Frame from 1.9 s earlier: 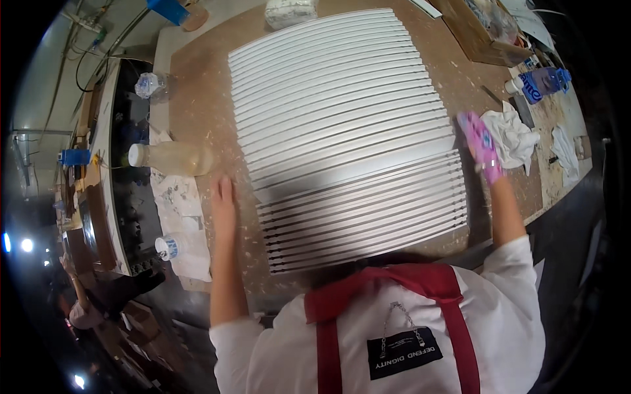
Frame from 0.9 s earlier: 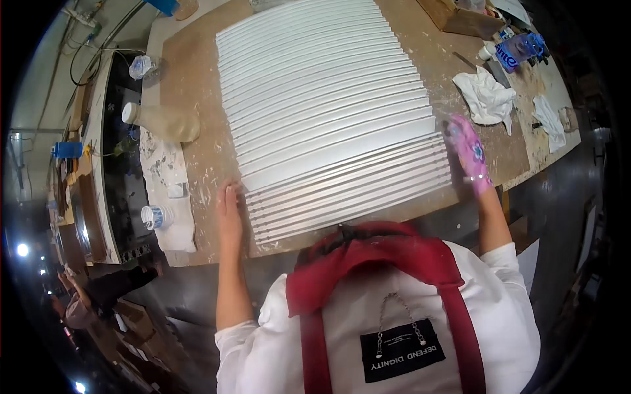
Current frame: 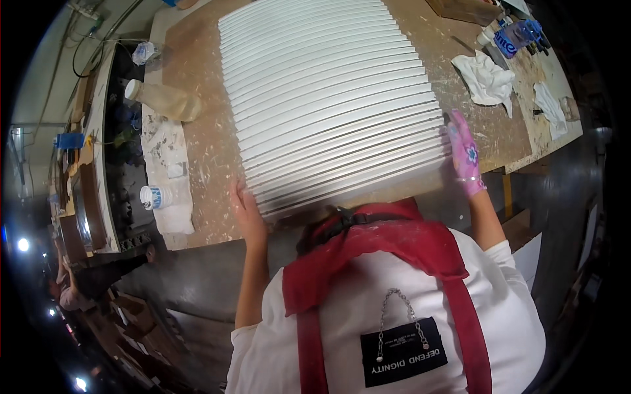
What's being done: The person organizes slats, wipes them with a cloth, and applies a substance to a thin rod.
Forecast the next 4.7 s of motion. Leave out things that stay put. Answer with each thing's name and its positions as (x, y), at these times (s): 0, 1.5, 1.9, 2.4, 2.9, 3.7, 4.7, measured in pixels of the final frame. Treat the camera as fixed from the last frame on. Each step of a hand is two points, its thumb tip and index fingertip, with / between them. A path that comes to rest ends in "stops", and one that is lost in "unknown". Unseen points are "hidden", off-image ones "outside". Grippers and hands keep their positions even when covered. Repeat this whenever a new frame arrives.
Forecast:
row of white slats: (330, 97) (332, 92) (331, 91) (335, 85) (325, 81) (324, 88) (329, 95)
left hand: (250, 193)/(235, 180) (244, 155)/(234, 152) (259, 157)/(234, 138) (320, 201)/(306, 152) (311, 181)/(298, 134) (278, 20)/(258, 10) (264, 40)/(254, 25)
right hand: (449, 126)/(452, 114) (426, 105)/(438, 91) (429, 107)/(440, 94) (379, 177)/(382, 133) (382, 162)/(387, 119) (334, 13)/outside (424, 57)/(430, 34)

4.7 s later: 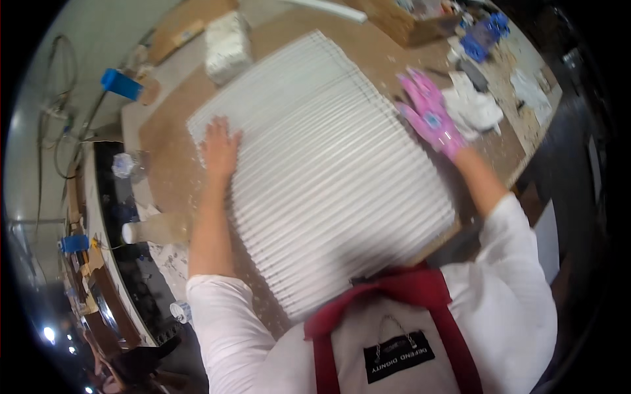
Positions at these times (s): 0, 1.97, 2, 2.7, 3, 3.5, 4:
row of white slats: (320, 172) (314, 154) (315, 154) (311, 158) (306, 157) (309, 154) (314, 160)
left hand: (240, 132)/(225, 116) (224, 103)/(204, 93) (229, 104)/(208, 91) (237, 93)/(217, 84) (226, 97)/(208, 88) (250, 145)/(235, 135) (244, 134)/(224, 117)
right hand: (405, 110)/(405, 81) (317, 47)/(320, 26) (325, 46)/(328, 26) (290, 57)/(293, 37) (302, 52)/(306, 32) (344, 73)/(348, 63) (342, 62)/(344, 41)

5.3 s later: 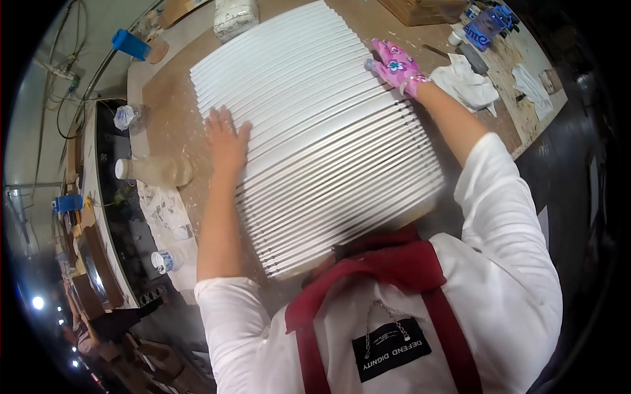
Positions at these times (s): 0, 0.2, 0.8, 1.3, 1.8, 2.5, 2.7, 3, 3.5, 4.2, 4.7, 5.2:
row of white slats: (311, 133) (320, 135) (318, 135) (321, 138) (316, 138) (319, 140) (317, 143) (317, 145) (319, 136) (310, 114) (311, 107) (313, 106)
left hand: (249, 127)/(227, 109) (264, 173)/(246, 146) (284, 202)/(266, 178) (257, 180)/(233, 159) (263, 239)/(246, 229) (256, 238)/(237, 227) (272, 250)/(246, 235) (278, 247)/(248, 232) (350, 166)/(338, 130) (297, 54)/(278, 36) (293, 36)/(273, 24) (290, 34)/(273, 25)
right hand: (372, 61)/(379, 42) (402, 97)/(403, 73) (408, 121)/(412, 104) (407, 97)/(417, 76) (428, 153)/(433, 131) (436, 143)/(437, 130) (426, 174)/(436, 143) (424, 175)/(437, 144) (364, 236)/(351, 199) (353, 157)/(352, 118) stops

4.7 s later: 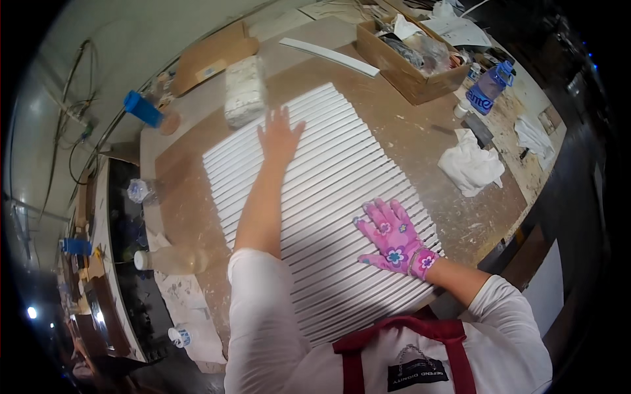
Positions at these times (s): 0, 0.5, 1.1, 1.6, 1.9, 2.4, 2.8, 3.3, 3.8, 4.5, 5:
row of white slats: (323, 205) (325, 202) (325, 203) (326, 207) (322, 212) (323, 215) (320, 221) (328, 230) (326, 226) (331, 228) (328, 223)
left hand: (302, 124)/(282, 108) (300, 120)/(282, 108) (286, 146)/(268, 125) (294, 177)/(283, 152) (299, 183)/(289, 156) (306, 228)/(298, 199) (305, 240)/(297, 209) (337, 286)/(335, 256) (340, 295)/(345, 269) (268, 321)/(264, 303) (316, 305)/(293, 283)
right hand: (364, 258)/(363, 221) (364, 256)/(363, 220) (362, 252)/(361, 219) (363, 250)/(362, 216) (358, 245)/(356, 211) (358, 240)/(357, 206) (360, 245)/(361, 208) (375, 326)/(361, 301) (368, 319)/(356, 290) (407, 298)/(405, 270) (464, 180)/(469, 154)

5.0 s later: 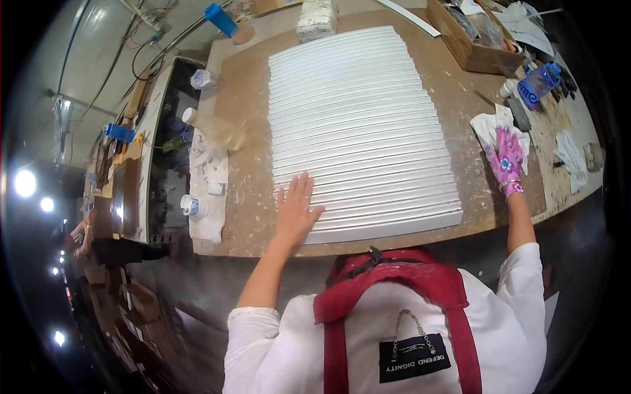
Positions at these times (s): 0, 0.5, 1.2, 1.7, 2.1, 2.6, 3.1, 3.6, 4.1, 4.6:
stained white cloth: (498, 133) (489, 103) (277, 136) (273, 118) (192, 158) (241, 105) (245, 112) (271, 104) (319, 113) (244, 169)
left hand: (321, 209)/(308, 179) (285, 183)/(270, 160) (234, 161)/(239, 159) (223, 122)/(234, 113) (153, 88)/(159, 65) (189, 144)/(186, 119) (239, 121)/(233, 93) (289, 218)/(300, 183) (302, 121)/(309, 105) (201, 125)/(218, 119)
right hand: (490, 150)/(498, 127) (517, 110)/(513, 92) (325, 107)/(317, 93) (326, 85)/(316, 76) (318, 90)/(314, 59) (339, 51)/(320, 16) (233, 73)/(201, 64) (288, 2)/outside (308, 4)/outside (250, 163)/(251, 168)

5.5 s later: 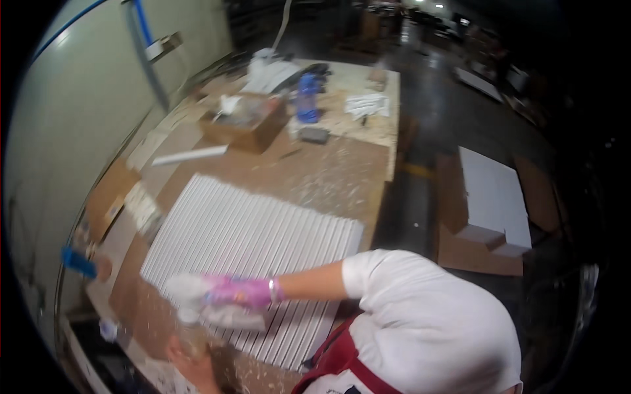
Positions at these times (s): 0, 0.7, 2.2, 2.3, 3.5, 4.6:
stained white cloth: (212, 303) (233, 309) (243, 312) (243, 312) (281, 269) (306, 201)
clear bottle of yellowish liquid with white cap: (192, 337) (194, 337) (213, 359) (213, 359) (154, 355) (154, 355)
left hand: (203, 347)/(172, 334) (194, 360)/(176, 332) (206, 371)/(195, 340) (210, 374)/(199, 342) (311, 360)/(265, 353) (311, 364)/(267, 359)
right hand: (207, 295)/(201, 305) (236, 284)/(226, 296) (236, 286)/(224, 303) (235, 284)/(224, 302) (304, 273)/(285, 272) (335, 218)/(320, 208)

